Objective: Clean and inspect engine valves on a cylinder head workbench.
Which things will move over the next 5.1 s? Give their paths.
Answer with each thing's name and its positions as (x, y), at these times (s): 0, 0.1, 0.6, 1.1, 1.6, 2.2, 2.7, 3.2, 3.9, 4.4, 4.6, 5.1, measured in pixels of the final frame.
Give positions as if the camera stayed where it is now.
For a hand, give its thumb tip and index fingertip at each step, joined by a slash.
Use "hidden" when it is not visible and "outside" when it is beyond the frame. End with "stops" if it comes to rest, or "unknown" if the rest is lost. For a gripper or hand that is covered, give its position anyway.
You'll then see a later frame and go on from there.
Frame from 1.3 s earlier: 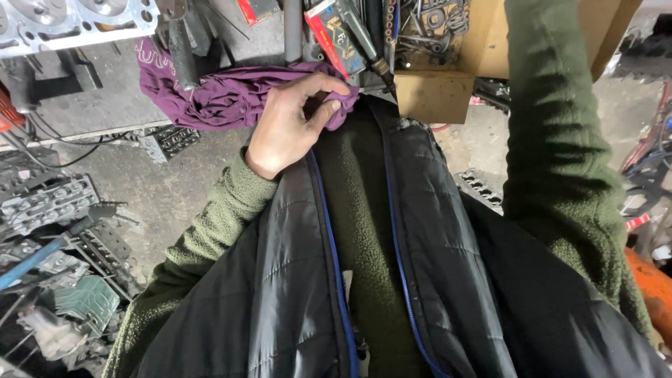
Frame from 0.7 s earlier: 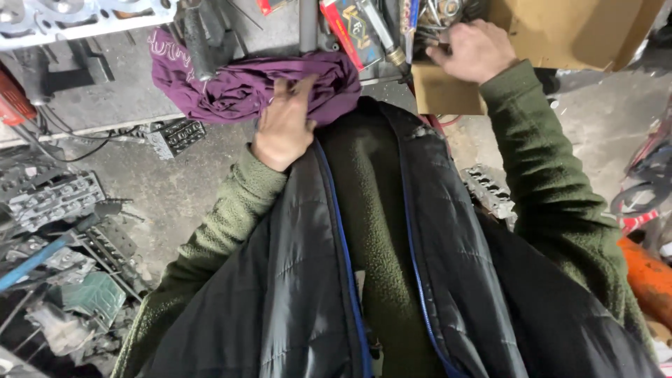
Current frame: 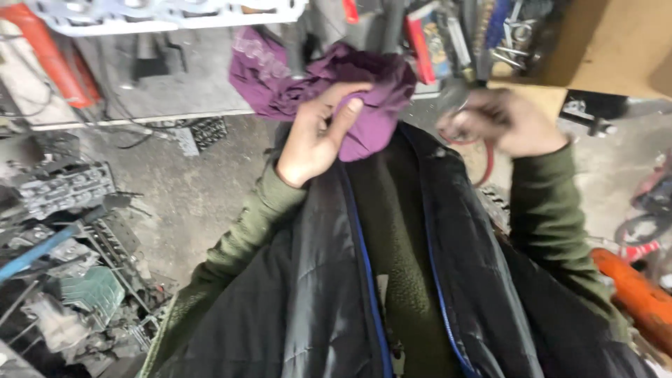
purple cloth rag: (331, 92) (312, 85) (156, 99) (162, 76) (179, 86) (155, 112) (111, 78) (114, 83) (134, 84) (136, 75) stops
steel engine valve: (453, 99) (388, 107) (285, 118) hidden hidden hidden hidden hidden (201, 35) (191, 89) (209, 87) (183, 88)
left hand: (359, 103)/(365, 88) (342, 96)/(354, 92) (180, 125)/(196, 94) (195, 123)/(188, 87) (154, 86)/(125, 55) (106, 90)/(85, 65) (114, 74)/(85, 53) (140, 84)/(101, 63) (123, 75)/(120, 69) (154, 89)/(169, 84) (160, 92)/(172, 84) (159, 97)/(164, 84)
right hand: (458, 117)/(448, 113) (402, 122)/(392, 113) (300, 125)/(297, 117) (247, 127)/(247, 117) (222, 103)/(215, 103) (203, 104)/(193, 87) (162, 103)/(129, 85) (193, 80)/(215, 101) (213, 67)/(213, 81) (237, 92)/(208, 75) (243, 94)/(223, 70) (224, 92)/(187, 74)

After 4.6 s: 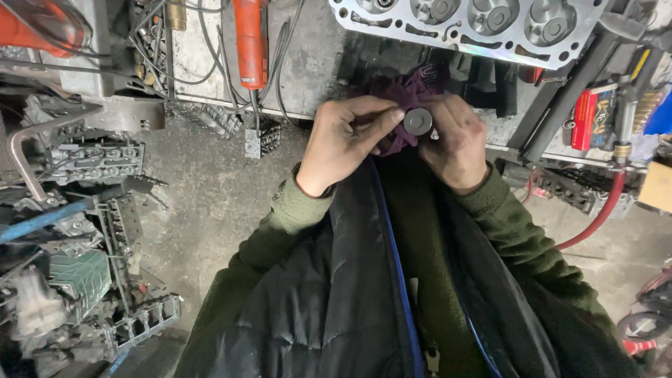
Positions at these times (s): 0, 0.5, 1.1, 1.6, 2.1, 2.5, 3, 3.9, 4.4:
purple cloth rag: (401, 100) (401, 100) (386, 99) (395, 83) stops
steel engine valve: (418, 122) (395, 115) outside (394, 18) (391, 31) (384, 28) (387, 27) (387, 19) hidden
shiny aluminium cylinder head: (466, 21) (466, 21) (466, 21) (470, 5) (475, 31) (471, 25) (474, 26) (468, 23) outside
left hand: (397, 117)/(398, 111) (383, 118)/(383, 107) (352, 76)/(346, 52) (400, 23)/outside (394, 26)/outside (378, 3)/outside (374, 4)/outside (367, 3)/outside (380, 16)/outside
right hand: (423, 133)/(426, 110) (416, 127)/(404, 104) (417, 5)/outside (410, 23)/outside (563, 55)/(624, 7) (559, 49)/(600, 10) (564, 34)/(576, 11) (565, 32)/(596, 2) (527, 3)/outside

